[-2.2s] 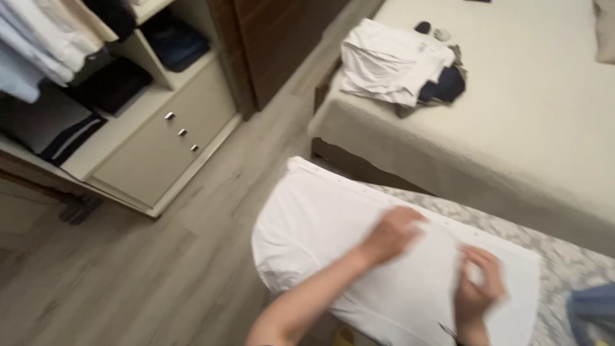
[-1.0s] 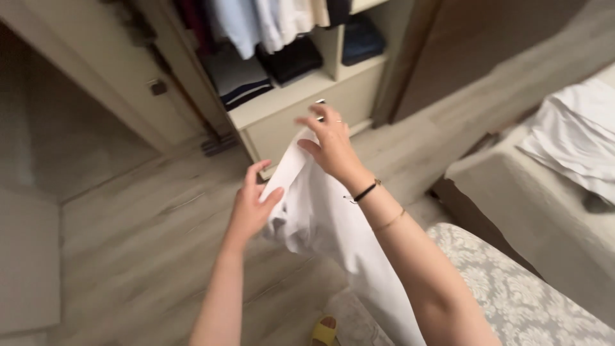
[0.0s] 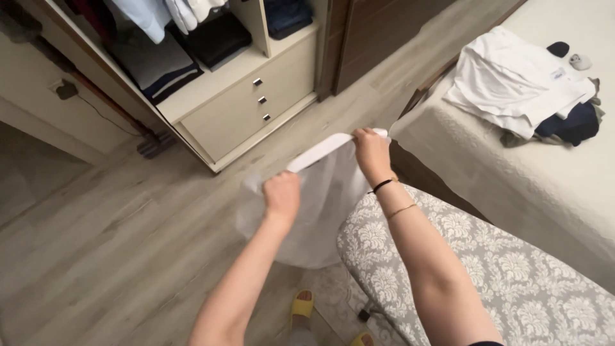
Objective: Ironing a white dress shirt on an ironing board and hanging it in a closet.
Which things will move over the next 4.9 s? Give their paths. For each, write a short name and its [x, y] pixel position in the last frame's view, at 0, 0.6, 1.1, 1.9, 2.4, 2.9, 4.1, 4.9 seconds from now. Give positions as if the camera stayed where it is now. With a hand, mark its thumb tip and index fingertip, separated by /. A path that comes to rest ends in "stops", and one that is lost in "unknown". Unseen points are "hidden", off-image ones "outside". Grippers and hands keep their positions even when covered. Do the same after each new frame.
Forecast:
white dress shirt: [312, 197] [388, 196] [382, 206] [386, 224] [386, 223] [395, 237] [415, 228] [415, 228]
left hand: [287, 180]/[286, 183] [375, 241]/[371, 243] [338, 204]/[343, 198] [312, 223]/[319, 218] [307, 228]/[308, 229] [398, 238]/[401, 204] outside outside
right hand: [356, 136]/[354, 136] [453, 215]/[455, 203] [434, 215]/[427, 200] [449, 220]/[457, 225] [429, 223]/[427, 240] [409, 290]/[408, 296] outside outside

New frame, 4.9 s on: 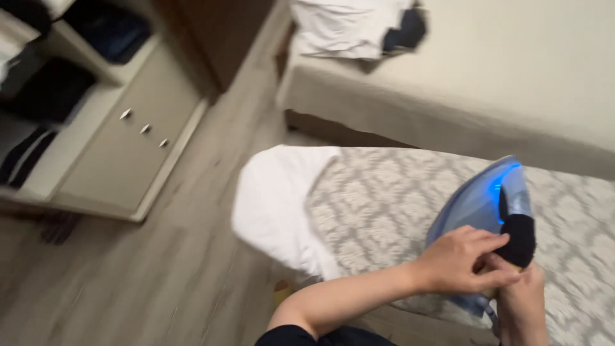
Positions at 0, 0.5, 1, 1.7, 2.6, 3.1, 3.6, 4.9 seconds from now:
white dress shirt: [277, 202] [277, 202] [267, 212] [265, 210] [261, 210] [266, 196] [301, 208] [301, 208]
blue steam iron: [485, 226] [320, 229] [319, 198] [316, 207] [307, 199] [319, 225] [302, 199] [601, 203]
left hand: [510, 282]/[499, 242] [269, 196]/[268, 195] [261, 205]/[257, 211] [263, 205]/[259, 210] [264, 204]/[261, 209] [265, 205]/[261, 210] [259, 200]/[252, 202] [601, 255]/[601, 229]
right hand: [493, 253]/[497, 258] [295, 226]/[298, 213] [281, 172]/[297, 149] [280, 177]/[297, 157] [274, 170]/[289, 149] [292, 202]/[311, 179] [278, 178]/[291, 154] [573, 239]/[599, 239]

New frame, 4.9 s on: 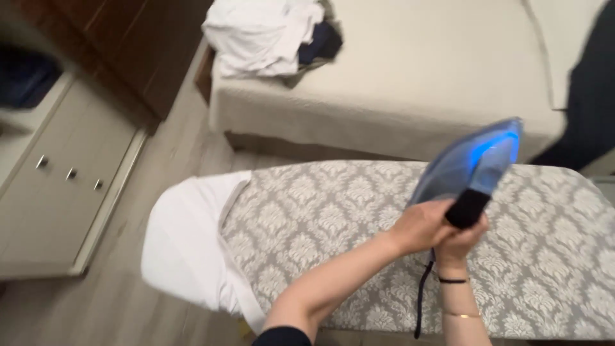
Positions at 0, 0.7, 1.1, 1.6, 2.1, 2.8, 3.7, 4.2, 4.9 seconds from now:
white dress shirt: [189, 245] [189, 245] [201, 242] [215, 238] [212, 238] [244, 247] [264, 251] [262, 251] [235, 251]
blue steam iron: [469, 175] [452, 215] stops
left hand: [459, 225]/[456, 202] [289, 221]/[294, 218] [172, 238]/[165, 233] [169, 200]/[167, 207] [196, 211]/[199, 202] [223, 266]/[204, 227] [248, 279]/[239, 242] [262, 284]/[244, 244] [406, 288]/[409, 256]
right hand: [451, 213]/[472, 208] [385, 268]/[400, 255] [244, 217]/[219, 208] [247, 197]/[236, 193] [233, 189]/[241, 182] [264, 210]/[273, 206] [315, 233]/[314, 230] [268, 255]/[258, 244] [423, 272]/[447, 277]

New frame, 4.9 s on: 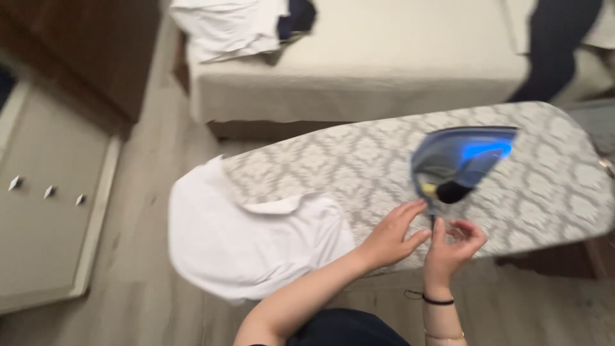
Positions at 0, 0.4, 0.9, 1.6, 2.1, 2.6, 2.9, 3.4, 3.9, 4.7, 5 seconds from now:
blue steam iron: [459, 163] [458, 166] [346, 186] [256, 248] [244, 245] [237, 236] [229, 245] [267, 259] [247, 261] [230, 243] [235, 239]
left hand: [426, 232]/[423, 205] [464, 224]/[440, 183] [338, 233]/[327, 216] [176, 238]/[163, 233] [183, 237]/[172, 240] [189, 238]/[177, 241] [190, 237]/[180, 239] [192, 237]/[180, 238] [194, 236]/[181, 237] [188, 237]/[175, 232] [212, 240]/[217, 244]
right hand: [435, 219]/[458, 218] [443, 206]/[434, 192] [348, 217]/[356, 200] [218, 249]/[222, 217] [208, 241]/[212, 209] [208, 230]/[210, 200] [202, 241]/[203, 210] [246, 254]/[250, 221] [228, 259]/[230, 224] [215, 236]/[218, 204] [227, 238]/[242, 211]

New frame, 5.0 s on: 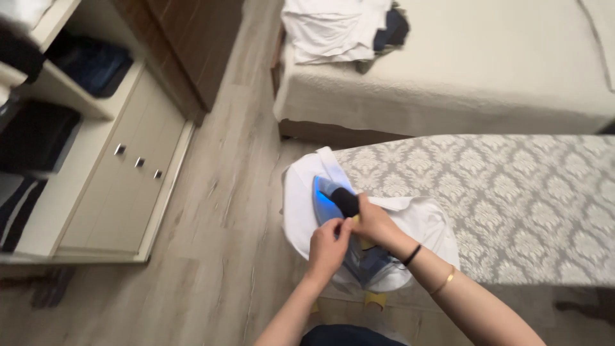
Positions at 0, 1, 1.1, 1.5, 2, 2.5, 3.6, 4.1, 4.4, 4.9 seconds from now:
white dress shirt: [360, 216] [360, 216] [360, 216] [360, 216] [363, 238] [349, 258] outside [485, 301] [387, 212] [395, 203]
blue steam iron: [348, 226] outside outside outside outside stops
left hand: [350, 219]/[347, 225] outside outside outside [341, 188]/[343, 187] [279, 238]/[277, 229] [331, 342]/[321, 317] [269, 246]/[252, 242] [305, 165]/[301, 149] [436, 231]/[446, 205]
right hand: [344, 222]/[358, 200] outside outside [594, 216]/outside [457, 219]/[459, 210] [349, 264]/[346, 251] [533, 305]/[531, 301] [599, 270]/outside [457, 182]/[483, 186] [496, 209]/[507, 204]

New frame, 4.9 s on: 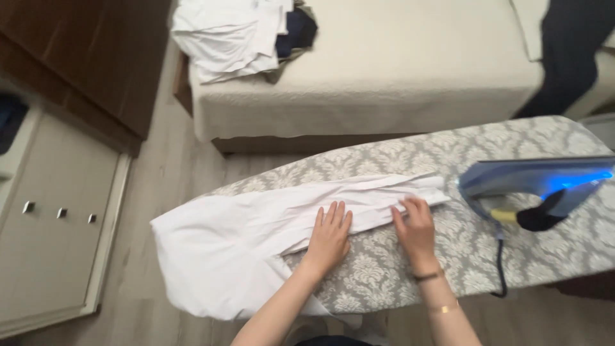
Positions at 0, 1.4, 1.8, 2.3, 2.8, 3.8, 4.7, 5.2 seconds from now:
white dress shirt: [264, 240] [271, 247] [250, 244] [260, 238] [267, 238] [262, 236] [272, 235] [262, 234]
left hand: [345, 240]/[349, 212] [308, 253]/[309, 239] [276, 251]/[275, 244] [292, 258]/[297, 232] [346, 255]/[355, 231] [320, 176]/[315, 177] [248, 191]/[234, 193] [323, 216]/[309, 190]
right hand: [393, 208]/[401, 200] [422, 225]/[412, 212] [423, 191]/[408, 185] [441, 193]/[430, 184] [342, 234]/[337, 218] [329, 209]/[338, 191] [325, 194]/[336, 170] [359, 193]/[371, 170]

